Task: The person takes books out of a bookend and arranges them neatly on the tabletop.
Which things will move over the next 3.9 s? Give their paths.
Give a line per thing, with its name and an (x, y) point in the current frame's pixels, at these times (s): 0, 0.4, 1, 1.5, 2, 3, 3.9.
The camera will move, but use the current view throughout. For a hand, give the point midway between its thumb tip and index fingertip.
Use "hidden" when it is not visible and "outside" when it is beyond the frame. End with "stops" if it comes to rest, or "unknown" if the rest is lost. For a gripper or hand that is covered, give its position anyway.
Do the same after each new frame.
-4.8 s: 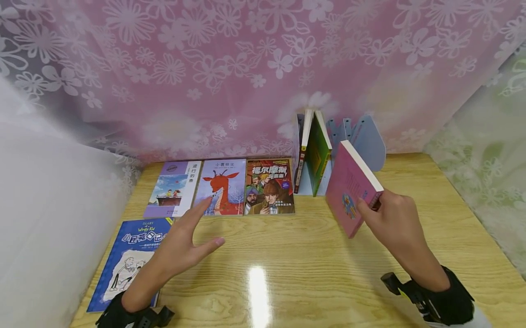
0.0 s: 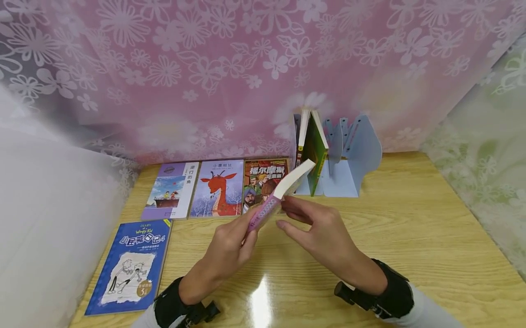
pink paperback book: (279, 197) (252, 212) (225, 231) (213, 246) (207, 257) (194, 261) (194, 262)
left hand: (263, 217) (240, 222) (216, 228) (205, 239) (197, 250) (180, 260) (180, 263)
right hand: (283, 211) (306, 200) (327, 189) (333, 174) (327, 165) (321, 161) (317, 159)

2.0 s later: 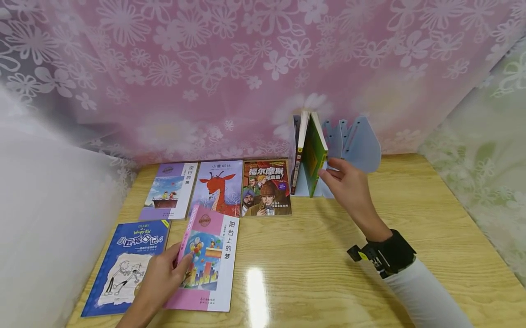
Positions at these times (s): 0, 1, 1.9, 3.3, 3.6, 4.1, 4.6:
pink paperback book: (205, 258) (193, 262) stops
green and yellow book: (315, 153) (314, 153) (314, 153) (315, 160) (317, 162) (320, 166) (324, 170)
left hand: (196, 251) (178, 261) (178, 265) (201, 241) (208, 240) (223, 235) (238, 228)
right hand: (326, 166) (321, 162) (317, 160) (326, 171) (329, 174) (332, 175) (336, 182)

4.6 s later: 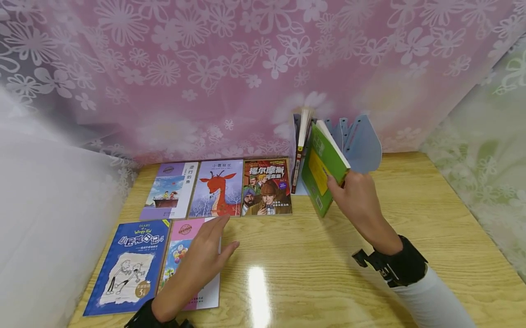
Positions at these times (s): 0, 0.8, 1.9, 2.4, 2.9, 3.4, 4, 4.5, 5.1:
green and yellow book: (324, 169) (328, 180) (320, 182) (318, 180) (318, 178) (319, 180) (308, 186) (289, 195) (270, 210)
left hand: (238, 228) (270, 220) (324, 214) (320, 210) (311, 205) (306, 205) (291, 203) (266, 214) (253, 206)
right hand: (337, 181) (340, 188) (330, 198) (320, 203) (313, 204) (309, 205) (315, 199) (322, 191) (317, 189)

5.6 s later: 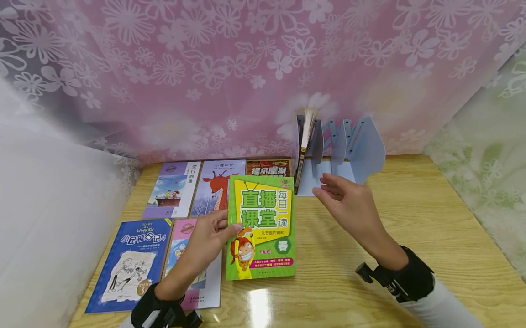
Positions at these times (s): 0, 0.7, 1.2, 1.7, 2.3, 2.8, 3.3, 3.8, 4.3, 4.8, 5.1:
green and yellow book: (261, 227) (259, 243) (258, 249) (254, 254) (255, 256) (256, 257) stops
left hand: (245, 217) (246, 231) (247, 237) (242, 247) (239, 251) (238, 257) (242, 261) (241, 263) (242, 258) (240, 249) (238, 241)
right hand: (321, 183) (317, 172) (316, 162) (313, 155) (309, 150) (306, 146) (304, 149) (311, 151) (313, 151) (314, 147) (315, 145)

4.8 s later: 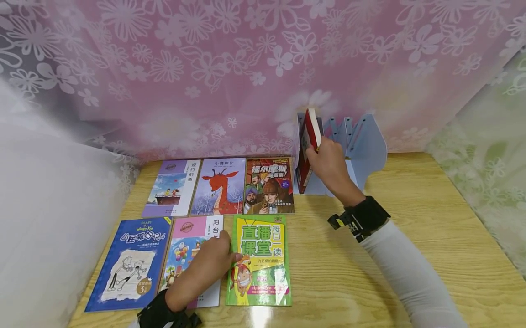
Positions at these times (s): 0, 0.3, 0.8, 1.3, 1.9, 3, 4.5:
red Wimpy Kid book: (309, 149) (309, 150) (311, 157) (315, 164) (318, 167) (324, 180) (328, 190)
left hand: (240, 248) (237, 240) (241, 224) (244, 221) (249, 220) (267, 216) (320, 223)
right hand: (315, 145) (316, 144) (321, 151) (326, 158) (330, 163) (338, 179) (344, 194)

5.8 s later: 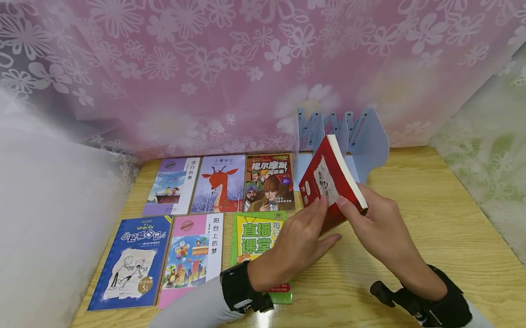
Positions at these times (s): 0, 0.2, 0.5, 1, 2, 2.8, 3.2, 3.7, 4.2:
red Wimpy Kid book: (330, 184) (330, 185) (330, 184) (333, 183) (346, 182) (356, 201) (354, 206) (350, 212) (347, 218)
left hand: (339, 216) (338, 215) (337, 213) (332, 210) (328, 203) (338, 210) (337, 208) (330, 207) (322, 217)
right hand: (340, 192) (339, 193) (340, 193) (340, 196) (350, 191) (381, 189) (376, 200) (380, 205) (376, 212)

